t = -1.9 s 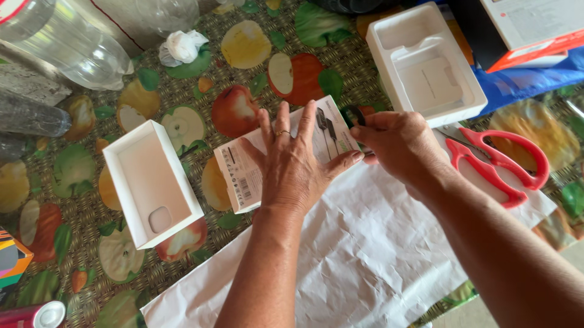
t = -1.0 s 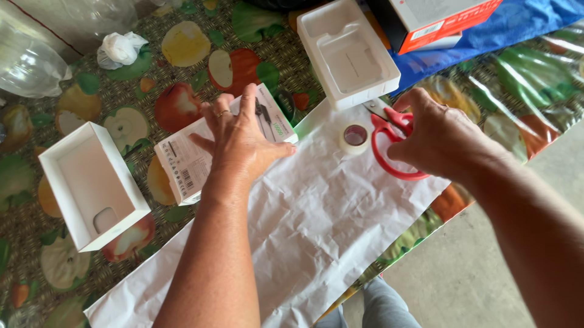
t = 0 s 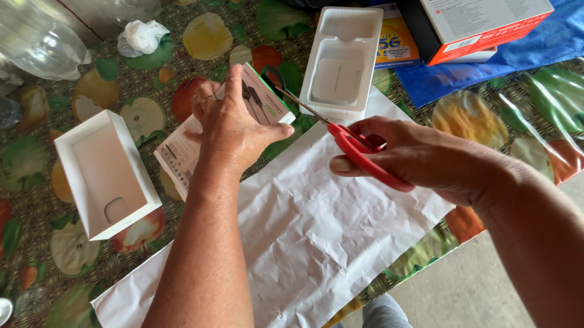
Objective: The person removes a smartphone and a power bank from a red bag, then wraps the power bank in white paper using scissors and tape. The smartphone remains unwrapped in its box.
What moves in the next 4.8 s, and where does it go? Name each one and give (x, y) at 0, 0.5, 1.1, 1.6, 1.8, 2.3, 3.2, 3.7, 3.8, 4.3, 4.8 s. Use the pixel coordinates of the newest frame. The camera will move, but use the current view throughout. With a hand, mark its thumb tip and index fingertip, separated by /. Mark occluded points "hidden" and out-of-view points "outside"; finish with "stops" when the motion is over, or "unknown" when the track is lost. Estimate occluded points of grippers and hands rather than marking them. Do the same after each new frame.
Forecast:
red-handled scissors: (347, 141) (313, 143) (308, 144) (313, 144) (313, 144) (310, 141) (313, 141) (312, 141) (308, 139) stops
left hand: (290, 137)/(238, 62) (287, 135)/(230, 58) (288, 137)/(230, 60) (286, 134)/(228, 60) (286, 136)/(228, 62) (294, 137)/(233, 60) (302, 145)/(239, 67) (299, 145)/(239, 71) (302, 141)/(239, 68) (304, 147)/(241, 70) (299, 143)/(239, 73)
right hand: (337, 167)/(345, 144) (287, 169)/(318, 146) (275, 145)/(301, 140) (287, 149)/(307, 143) (288, 150)/(308, 143) (282, 140)/(303, 149) (281, 140)/(303, 145) (282, 143)/(306, 155) (275, 131)/(302, 153) (291, 135)/(310, 145) (277, 138)/(309, 160)

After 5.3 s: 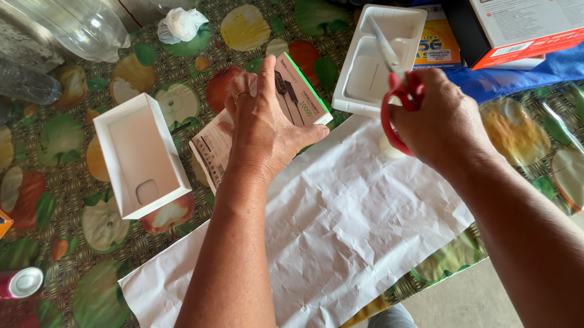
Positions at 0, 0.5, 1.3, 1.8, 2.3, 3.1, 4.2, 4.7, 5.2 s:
white power bank box with green end: (260, 123) (257, 140) (270, 137) (279, 135) (279, 137) (258, 133) (228, 128) (250, 127) (272, 122)
red-handled scissors: (398, 89) (421, 96) (473, 103) stops
open white cardboard phone box: (141, 156) (141, 156) (141, 156) (141, 156) (141, 156) (122, 158) (132, 152) stops
left hand: (326, 135)/(270, 51) (327, 150)/(282, 75) (222, 161)/(191, 146) (214, 157)/(196, 139) (225, 165)/(208, 152) (183, 172)/(176, 159) (219, 168)/(214, 166) (247, 165)/(248, 163) (280, 163)/(275, 156)
right hand: (391, 107)/(414, 83) (420, 124)/(432, 94) (316, 119)/(320, 82) (317, 124)/(324, 84) (320, 125)/(322, 94) (285, 134)/(300, 87) (244, 138)/(248, 122) (265, 135)/(266, 122) (299, 137)/(288, 121)

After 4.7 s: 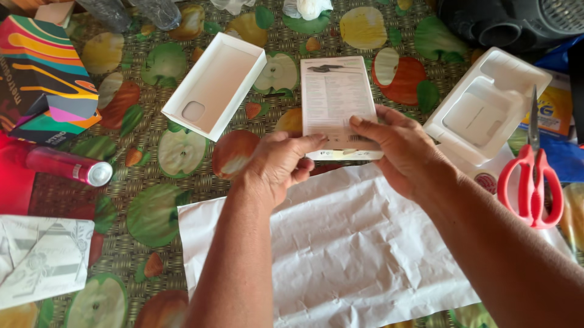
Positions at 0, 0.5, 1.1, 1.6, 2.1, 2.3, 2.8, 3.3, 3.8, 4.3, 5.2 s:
white power bank box with green end: (339, 108) (366, 110) (387, 110) (399, 113) (400, 118) (401, 120) (411, 117) (415, 115) (383, 121) (355, 133) (355, 178)
sheet of white wrapping paper: (356, 241) (356, 241) (356, 241) (356, 241) (356, 241) (364, 254) (359, 249) (355, 249) (258, 246) (303, 213) (332, 176)
white moulded plastic tray: (486, 106) (486, 106) (522, 110) stops
left hand: (322, 140)/(320, 140) (361, 149)/(350, 143) (382, 152)/(366, 140) (396, 155)/(380, 144) (359, 187)/(332, 147) (380, 209)/(351, 161) (369, 202)/(353, 176) (362, 201)/(348, 171) (286, 171)/(275, 159) (257, 148)/(259, 153) (265, 155)/(264, 145)
right hand: (354, 119)/(352, 109) (388, 133)/(374, 116) (462, 123)/(448, 122) (418, 134)/(402, 128) (426, 127)/(406, 123) (434, 124)/(407, 122) (445, 120)/(416, 119) (451, 119)/(417, 115) (413, 129)/(390, 121) (381, 146)/(364, 138) (379, 181)/(361, 162)

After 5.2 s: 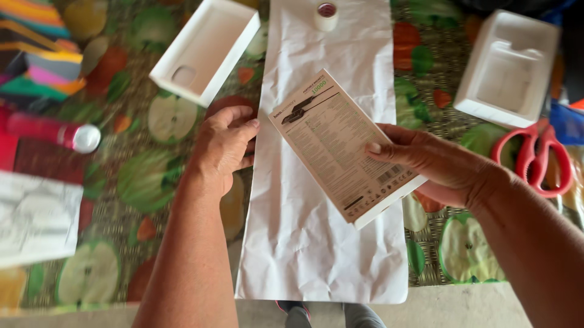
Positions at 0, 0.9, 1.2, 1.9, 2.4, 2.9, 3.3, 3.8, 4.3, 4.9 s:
white power bank box with green end: (347, 148) (337, 208) (335, 204) (342, 169) (325, 186) (325, 180) (315, 184) (294, 182) (291, 180) (281, 202)
sheet of white wrapping paper: (324, 150) (335, 144) (334, 141) (332, 155) (330, 151) (331, 155) (325, 155) (320, 157) (314, 153) (317, 153)
left hand: (255, 125)/(254, 116) (242, 205)/(243, 197) (246, 207)/(246, 200) (276, 190)/(248, 172) (275, 200)/(254, 179) (271, 199)/(260, 183) (259, 187)/(248, 175) (241, 173)/(240, 167) (231, 170)/(223, 160) (221, 183)/(218, 174)
right hand: (370, 149)/(353, 133) (353, 201)/(324, 177) (346, 175)/(330, 172) (374, 160)/(354, 161) (356, 187)/(343, 186) (357, 183)/(346, 182) (338, 194)/(340, 193) (318, 198)/(326, 190) (316, 197)/(322, 196) (305, 220)/(307, 217)

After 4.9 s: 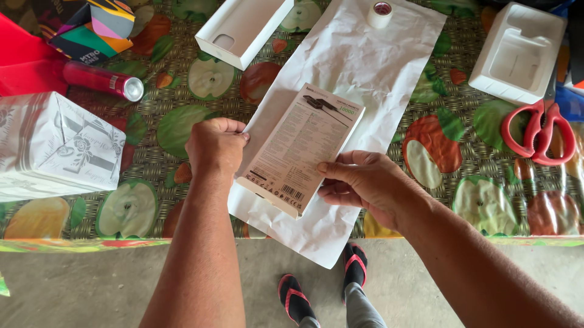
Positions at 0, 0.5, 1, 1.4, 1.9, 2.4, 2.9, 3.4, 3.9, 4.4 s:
white power bank box with green end: (302, 149) (291, 158) (292, 149) stops
red-handled scissors: (542, 122) (542, 122) (542, 122) (542, 122) (542, 122) (542, 122) (542, 122) (542, 122) (569, 131) (560, 150)
roll of clear tape: (380, 15) (380, 15) (380, 15) (380, 15) (437, 2) outside outside (466, 4) stops
left hand: (246, 136)/(244, 129) (245, 126)/(244, 114) (336, 91)/(342, 67) (371, 73)/(344, 49) (394, 60)/(350, 41) (415, 59)/(367, 32) (434, 68)/(388, 29) (441, 102)/(403, 77) (448, 131)/(416, 102) (446, 147)/(417, 117)
right hand: (323, 167)/(323, 171) (312, 171)/(310, 186) (393, 91)/(395, 86) (399, 55)/(408, 13) (404, 47)/(397, 23) (438, 23)/outside (457, 18)/outside (522, 88)/(510, 88) (522, 157)/(536, 144) (514, 178)/(555, 145)

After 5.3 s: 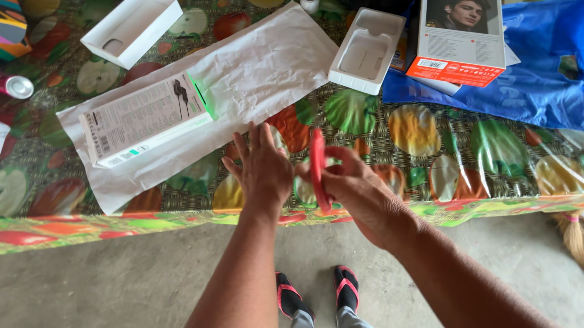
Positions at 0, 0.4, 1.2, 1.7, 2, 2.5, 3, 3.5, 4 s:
white power bank box with green end: (148, 119) (148, 119) (148, 119) (148, 119) (148, 119) (148, 119) (139, 117) (129, 112) (132, 106)
red-handled scissors: (318, 166) (308, 168) (299, 161) (285, 152) (277, 151) (281, 144) (334, 134) (337, 127) (335, 121)
left hand: (276, 149)/(262, 122) (256, 152)/(242, 122) (248, 146)/(236, 131) (247, 136)/(234, 119) (248, 133)/(235, 114) (237, 130)/(231, 116) (184, 115)/(195, 124) (169, 117)/(187, 125) (133, 127)/(151, 142)
right hand: (309, 173)/(312, 156) (299, 182)/(296, 182) (287, 156)/(295, 180) (274, 142)/(275, 165) (268, 142)/(269, 162) (275, 147)/(276, 157) (344, 156)/(341, 123) (359, 142)/(350, 111) (204, 109)/(218, 97)

